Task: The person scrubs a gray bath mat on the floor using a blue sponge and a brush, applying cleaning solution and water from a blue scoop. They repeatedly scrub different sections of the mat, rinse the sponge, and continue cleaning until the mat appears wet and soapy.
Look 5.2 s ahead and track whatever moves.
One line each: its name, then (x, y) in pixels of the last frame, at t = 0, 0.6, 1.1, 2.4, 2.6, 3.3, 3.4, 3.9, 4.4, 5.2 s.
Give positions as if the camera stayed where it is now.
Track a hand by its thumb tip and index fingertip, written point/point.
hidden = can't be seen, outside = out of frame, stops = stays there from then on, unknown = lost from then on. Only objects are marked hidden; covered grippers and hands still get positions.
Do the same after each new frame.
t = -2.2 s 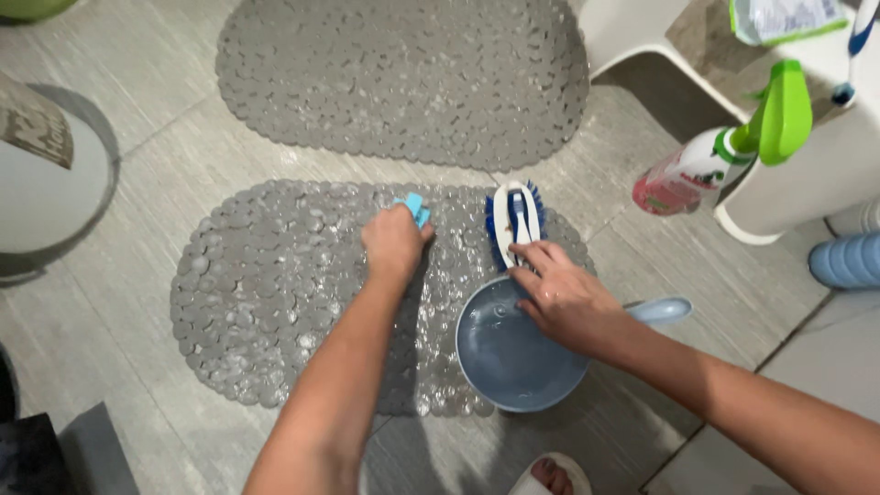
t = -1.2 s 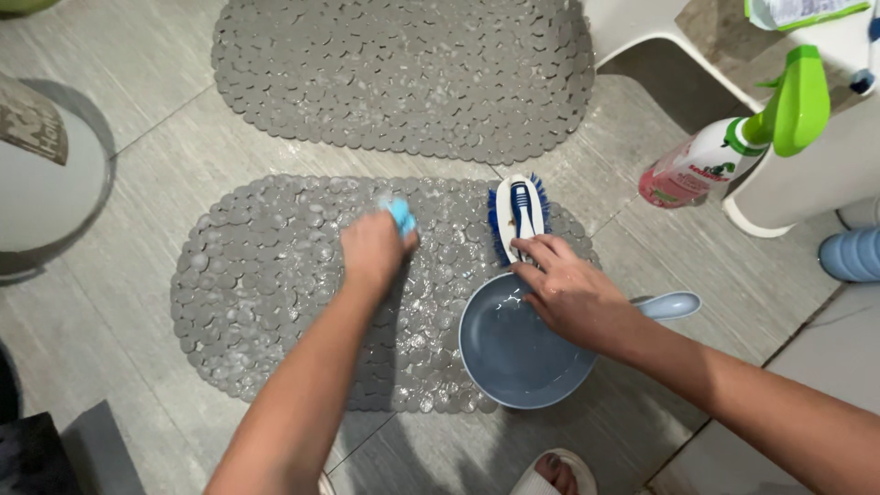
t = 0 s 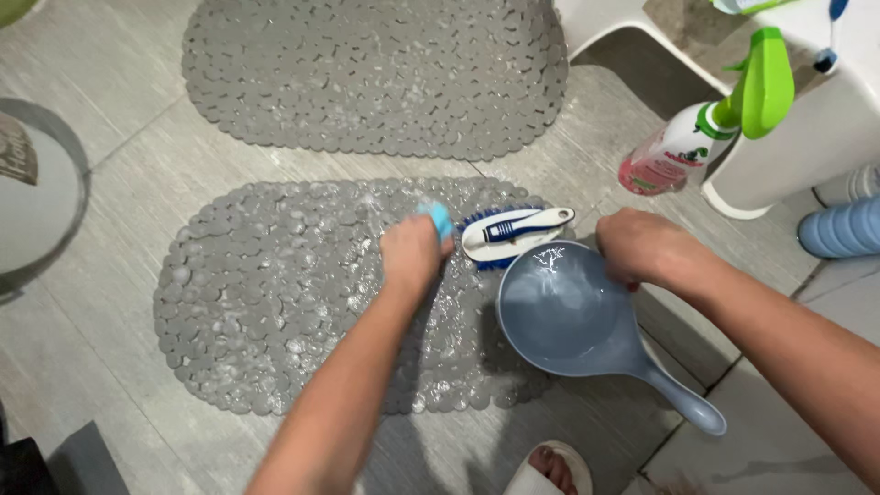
light blue scrub brush: (436, 221) (430, 231) (445, 371) (498, 335) (449, 267) (364, 288) (322, 292) (284, 331) (237, 378) (237, 377)
dark blue and white scrub brush: (512, 234) (525, 215) (502, 138) stops
blue water scoop: (569, 311) (561, 309) (566, 303) (619, 249) (611, 248) (598, 245) stops
spray bottle with green trigger: (698, 132) (698, 132) (698, 132) (698, 132) (698, 132) (698, 132) (668, 131) (643, 119) (541, 143) (388, 305)
left hand: (448, 240)/(427, 239) (441, 237)/(421, 241) (464, 375)/(451, 366) (519, 341)/(500, 321) (464, 283)/(442, 277) (385, 301)/(354, 301) (346, 300)/(315, 300) (306, 330)/(268, 333) (264, 363)/(220, 378) (262, 364)/(221, 377)
right hand: (627, 276)/(623, 269) (580, 218)/(577, 216) (540, 229)/(550, 227) (669, 225)/(671, 219) (672, 225)/(677, 224) (726, 50)/outside (676, 98)/(769, 31) (632, 112)/(648, 91) (522, 170)/(514, 137) (335, 324)/(331, 273)

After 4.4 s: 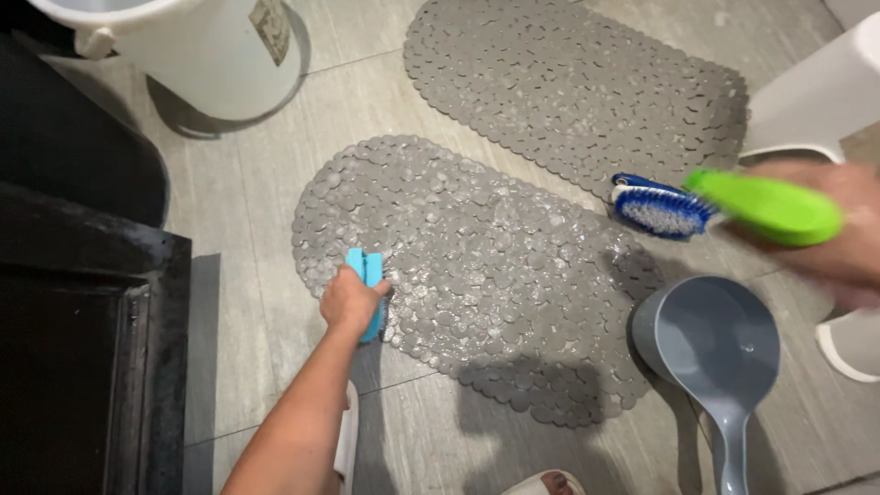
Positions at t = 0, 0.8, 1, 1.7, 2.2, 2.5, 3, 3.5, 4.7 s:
light blue scrub brush: (366, 286) (365, 286) (364, 286) (407, 280) (530, 221) (511, 244) (520, 233) (545, 235) (499, 273)
spray bottle with green trigger: (763, 220) (628, 264) (641, 259) (824, 222) (825, 275) (824, 268) stops
left hand: (391, 286)/(353, 280) (388, 287)/(353, 279) (388, 287)/(353, 279) (434, 288)/(400, 280) (544, 241)/(521, 233) (521, 263)/(495, 248) (530, 251)/(508, 237) (551, 236)/(547, 237) (509, 301)/(482, 295)
right hand: (716, 238)/(719, 210) (552, 265)/(559, 230) (559, 262)/(574, 239) (842, 179)/(848, 172) (823, 260)/(831, 260) (798, 286)/(867, 283) (686, 311)/(706, 318) (647, 326)/(673, 322) (652, 325)/(672, 332)

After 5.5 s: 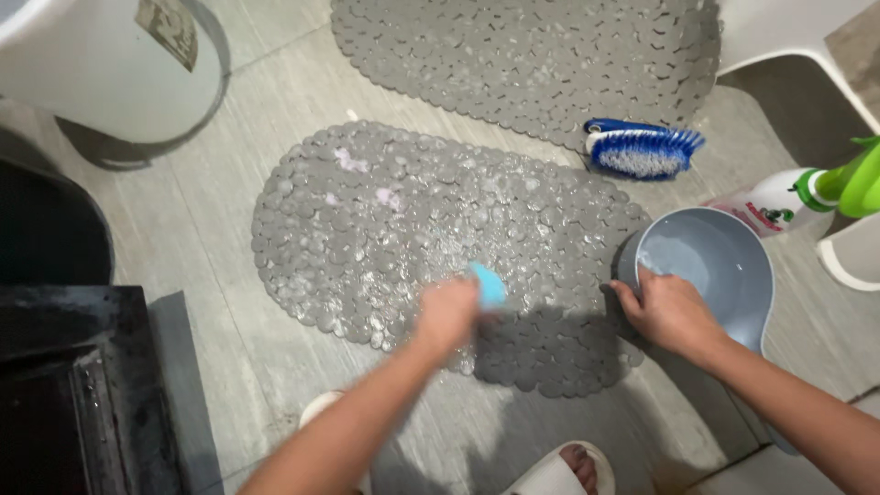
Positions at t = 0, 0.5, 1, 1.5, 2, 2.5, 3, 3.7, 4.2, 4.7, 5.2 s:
light blue scrub brush: (483, 289) (460, 270) (409, 261) (421, 262) (375, 255) (412, 274) (416, 287) (417, 211) (409, 214) (386, 256) (443, 296)
left hand: (490, 307)/(466, 292) (474, 282)/(446, 277) (432, 281)/(401, 288) (443, 277)/(407, 274) (405, 270)/(377, 274) (425, 287)/(397, 284) (431, 298)/(404, 289) (439, 226)/(411, 224) (427, 230)/(400, 229) (409, 270)/(375, 278) (457, 316)/(428, 306)

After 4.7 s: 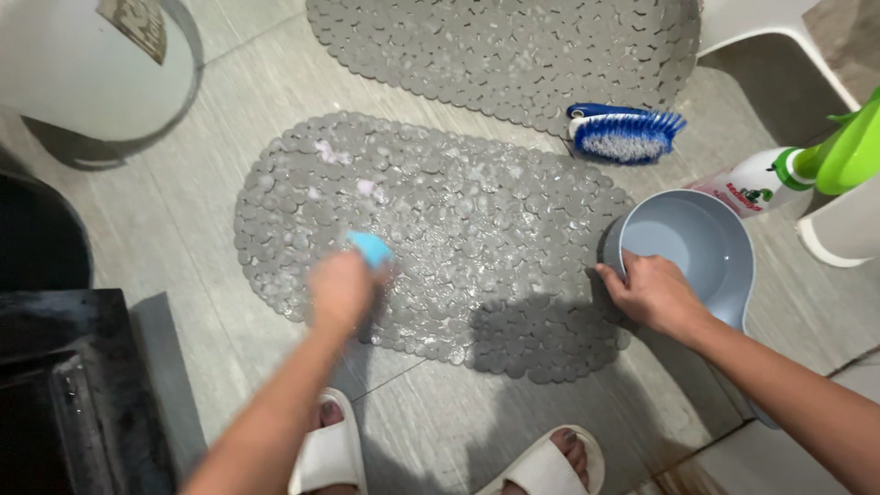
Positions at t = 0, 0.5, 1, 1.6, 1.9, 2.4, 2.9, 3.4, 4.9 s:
light blue scrub brush: (367, 253) (427, 290) (432, 223) (444, 215) (428, 166) (460, 156) (450, 154) (451, 233) (457, 251)
left hand: (391, 266)/(357, 276) (441, 309)/(413, 301) (446, 241)/(420, 238) (463, 233)/(429, 227) (449, 181)/(418, 183) (475, 171)/(447, 168) (469, 173)/(434, 165) (464, 241)/(431, 218) (473, 254)/(439, 235)

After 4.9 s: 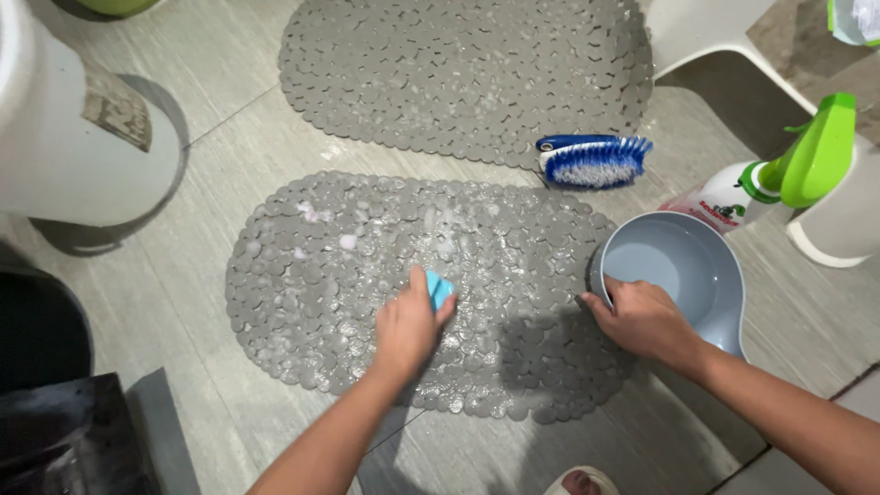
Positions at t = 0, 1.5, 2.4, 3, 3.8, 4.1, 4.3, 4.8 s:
light blue scrub brush: (436, 293) (432, 300) (410, 225) (399, 298) (466, 291) (476, 199) (484, 299) (467, 191)
left hand: (451, 295)/(416, 279) (449, 303)/(415, 292) (425, 231)/(394, 219) (414, 302)/(381, 289) (477, 299)/(450, 283) (490, 204)/(461, 194) (497, 306)/(471, 291) (481, 200)/(452, 188)

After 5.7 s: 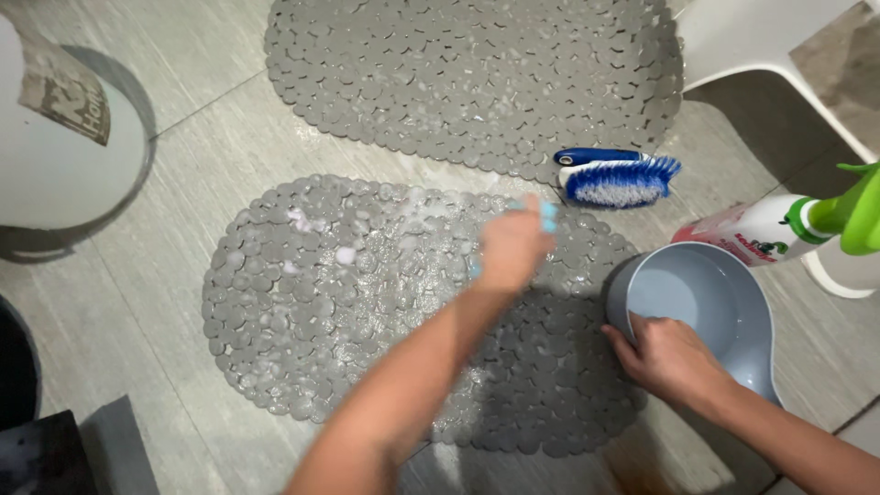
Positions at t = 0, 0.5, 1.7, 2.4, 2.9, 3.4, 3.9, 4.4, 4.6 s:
light blue scrub brush: (529, 231) (333, 206) (433, 281) (374, 250) (344, 306) (325, 316) (414, 314) (404, 157) (392, 158)
left hand: (543, 240)/(528, 212) (365, 214)/(325, 208) (446, 299)/(412, 264) (372, 206)/(363, 183) (359, 295)/(317, 278) (254, 315)/(245, 295) (280, 477)/(290, 440) outside outside/(163, 483)
right hand: (607, 332)/(642, 346) (609, 331)/(639, 341) (608, 332)/(649, 338) (616, 314)/(649, 316) (599, 349)/(652, 318) (316, 322)/(323, 253) (435, 322)/(419, 297) (376, 217)/(369, 164) (356, 216)/(365, 162)

